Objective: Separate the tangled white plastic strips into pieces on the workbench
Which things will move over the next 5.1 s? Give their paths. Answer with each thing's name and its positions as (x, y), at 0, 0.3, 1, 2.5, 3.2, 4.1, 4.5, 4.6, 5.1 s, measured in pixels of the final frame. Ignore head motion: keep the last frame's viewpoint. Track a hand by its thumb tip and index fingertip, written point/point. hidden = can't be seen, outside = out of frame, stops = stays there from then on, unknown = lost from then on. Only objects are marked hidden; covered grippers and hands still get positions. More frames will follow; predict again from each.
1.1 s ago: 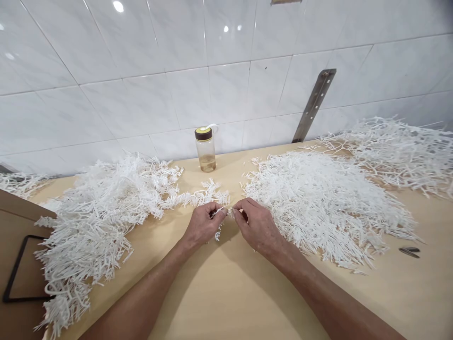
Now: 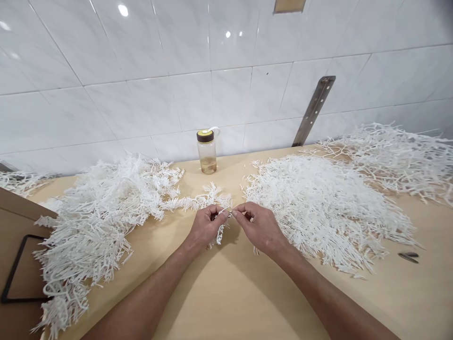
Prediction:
short white plastic piece: hidden hidden hidden hidden hidden (285, 190) (298, 183) (289, 184) (227, 215)
left hand: (231, 212)/(227, 218) (232, 211)/(228, 219) (231, 215)/(226, 225) (232, 211)/(226, 219) (232, 213)/(226, 223) (231, 209)/(227, 214) (230, 208)/(222, 210) (229, 207)/(221, 212) (225, 207)/(219, 218)
right hand: (235, 212)/(232, 215) (235, 214)/(233, 217) (237, 214)/(236, 219) (232, 214)/(231, 216) (237, 212)/(235, 213) (283, 189)/(278, 188) (294, 182)/(288, 178) (286, 186)/(279, 183) (231, 215)/(227, 215)

